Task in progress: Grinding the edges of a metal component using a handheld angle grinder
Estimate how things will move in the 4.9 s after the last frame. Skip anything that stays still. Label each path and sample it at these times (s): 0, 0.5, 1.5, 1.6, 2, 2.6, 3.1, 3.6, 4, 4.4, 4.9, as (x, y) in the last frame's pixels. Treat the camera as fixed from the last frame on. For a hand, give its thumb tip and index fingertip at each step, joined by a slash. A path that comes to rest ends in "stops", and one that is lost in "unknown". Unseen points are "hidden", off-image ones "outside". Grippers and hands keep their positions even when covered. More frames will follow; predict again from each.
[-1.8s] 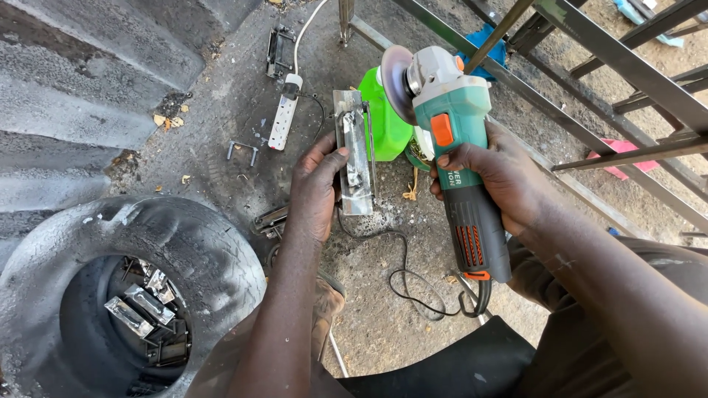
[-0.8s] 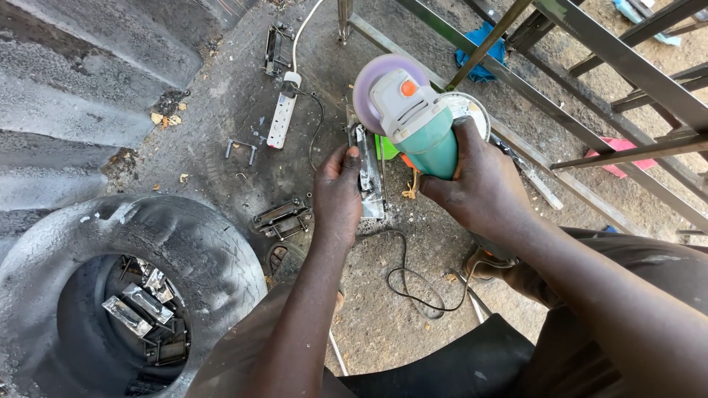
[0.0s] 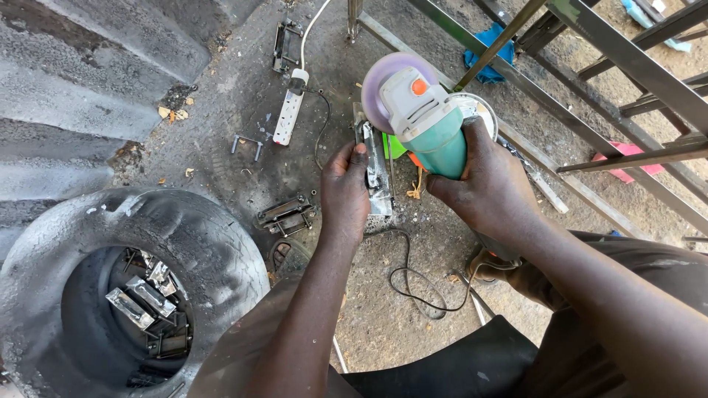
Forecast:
teal and black angle grinder: (441, 147) (439, 150) (430, 159) (429, 160) (430, 161) (429, 163) (428, 163) (429, 159) (429, 161) stops
left hand: (360, 147)/(372, 140) (360, 148)/(373, 141) (347, 158)/(362, 152) (347, 157)/(361, 149) (347, 158)/(365, 156) (349, 156)/(366, 157) (349, 156)/(370, 166) (358, 156)/(377, 174) (356, 154)/(374, 175) (354, 158)/(376, 169) (351, 157)/(367, 160)
right hand: (425, 181)/(454, 137) (432, 181)/(456, 140) (428, 194)/(450, 149) (428, 196)/(449, 151) (428, 197)/(452, 151) (426, 199)/(450, 155) (426, 199)/(448, 154) (429, 197)/(451, 151) (429, 199)/(449, 154) (427, 198)/(448, 156) (426, 203)/(448, 160)

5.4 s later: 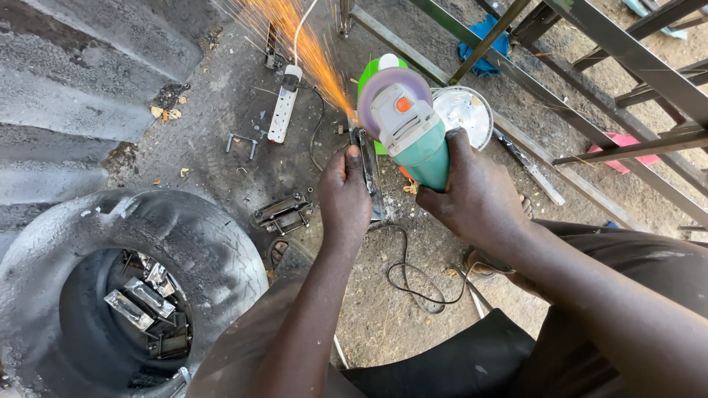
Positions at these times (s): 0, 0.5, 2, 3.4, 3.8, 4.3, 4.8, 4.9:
teal and black angle grinder: (424, 158) (425, 158) (480, 132) (466, 153) (440, 192) (462, 168) (423, 215) (419, 220)
welded metal bracket with rod: (367, 168) (371, 172) (371, 159) (324, 136) (286, 140) (321, 168) (284, 137) (286, 138)
left hand: (355, 154)/(370, 156) (357, 156)/(375, 158) (345, 142)/(363, 140) (300, 117)/(321, 117) (253, 121)/(277, 123) (302, 143)/(311, 152) (242, 124)/(273, 156) (251, 122)/(267, 165)
right hand: (424, 196)/(445, 152) (425, 193)/(445, 149) (452, 153)/(471, 105) (458, 179)/(438, 146) (439, 207)/(398, 189) (460, 175)/(418, 166) (425, 231)/(385, 208) (418, 238)/(380, 212)

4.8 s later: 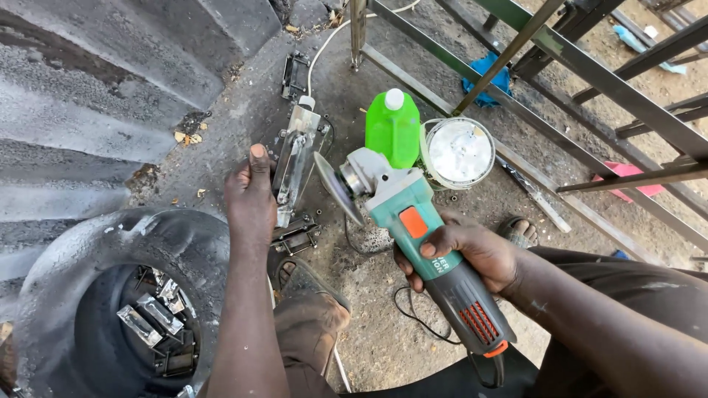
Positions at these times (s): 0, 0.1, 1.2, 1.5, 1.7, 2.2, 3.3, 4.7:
teal and black angle grinder: (423, 241) (419, 246) (425, 231) (440, 210) (433, 202) (414, 225) (411, 221) (408, 220)
welded metal bracket with rod: (295, 166) (297, 166) (315, 170) (322, 166) (307, 152) (263, 154) (317, 170) (324, 167)
left hand: (259, 154)/(284, 183) (266, 152)/(279, 191) (286, 155)/(293, 174) (321, 167)/(324, 168) (291, 158)/(300, 159) (235, 152)/(247, 176) (307, 157)/(301, 182) (315, 155)/(311, 181)
right hand: (424, 256)/(387, 233) (417, 262)/(382, 237) (418, 241)/(393, 220) (441, 213)/(403, 216) (421, 208)/(406, 197) (398, 243)/(397, 229) (396, 239)/(390, 225) (396, 241)/(390, 228)

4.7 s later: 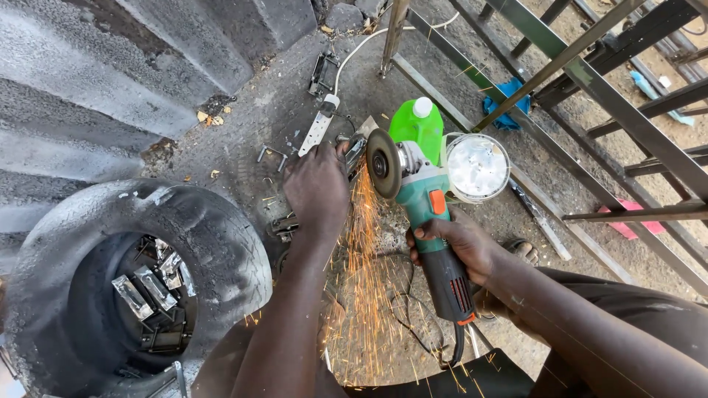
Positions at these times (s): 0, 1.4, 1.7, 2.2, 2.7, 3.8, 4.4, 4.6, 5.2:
teal and black angle grinder: (429, 219) (435, 211) (433, 211) (433, 215) (434, 211) (440, 208) (442, 208) (438, 211) (436, 216)
welded metal bracket with rod: (352, 158) (357, 166) (356, 166) (353, 164) (357, 165) (363, 166) (365, 168) (360, 164) (357, 164)
left hand: (346, 145)/(337, 170) (347, 157)/(343, 174) (345, 153)/(342, 171) (345, 153)/(341, 168) (341, 160)/(341, 168) (347, 161)/(343, 170) (349, 161)/(347, 174) (346, 161)/(345, 174) (349, 153)/(343, 171)
right hand: (416, 236)/(409, 225) (419, 225)/(413, 214) (418, 227)/(412, 219) (418, 233)/(412, 221) (416, 226)/(410, 216) (425, 225)/(415, 216) (426, 224)/(418, 217) (425, 227)/(418, 220) (425, 232)/(417, 224)

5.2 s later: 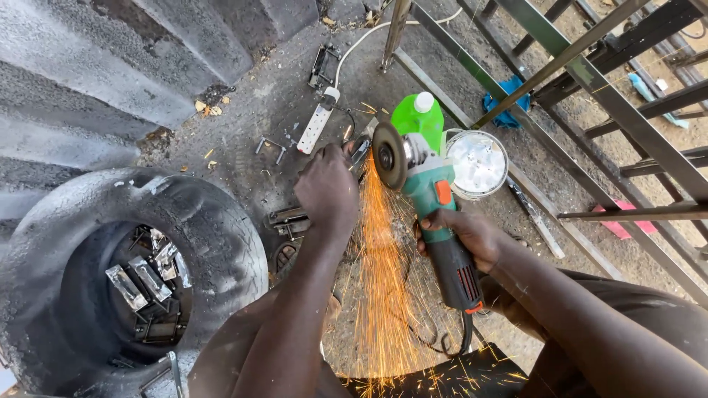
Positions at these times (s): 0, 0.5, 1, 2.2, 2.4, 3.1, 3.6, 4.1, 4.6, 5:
teal and black angle grinder: (436, 210) (438, 201) (449, 185) (472, 186) (463, 192) (450, 198) (448, 199) stops
welded metal bracket with rod: (357, 157) (362, 162) (364, 157) (367, 138) (365, 139) (358, 143) (357, 148) stops
left hand: (350, 145)/(344, 164) (356, 152)/(350, 173) (353, 145)/(345, 167) (346, 128)/(355, 157) (345, 127)/(348, 159) (344, 127)/(341, 155) (352, 129)/(343, 156) (345, 127)/(340, 157) (340, 128)/(336, 157) (344, 131)/(331, 156)
right hand: (424, 226)/(417, 219) (424, 220)/(417, 209) (437, 197)/(427, 189) (468, 208)/(442, 195) (457, 215)/(434, 201) (442, 221)/(424, 206) (439, 218)/(422, 208) (438, 222)/(420, 211) stops

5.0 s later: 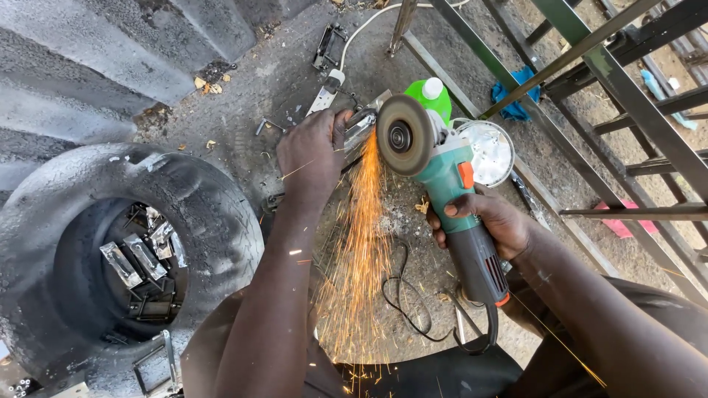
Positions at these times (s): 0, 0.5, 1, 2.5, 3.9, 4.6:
teal and black angle grinder: (451, 192) (451, 193) (453, 192) (453, 188) (493, 154) (504, 148)
welded metal bracket with rod: (357, 132) (357, 132) (357, 131) (363, 136) (377, 123) (380, 115)
left hand: (350, 114)/(335, 140) (345, 109)/(337, 138) (349, 113)/(337, 143) (355, 123)/(343, 150) (366, 117)/(358, 149) (363, 115)/(360, 135)
right hand: (446, 215)/(425, 204) (449, 216)/(428, 205) (449, 217)/(428, 206) (446, 210)/(429, 200) (472, 177)/(479, 146) (478, 163)/(496, 137)

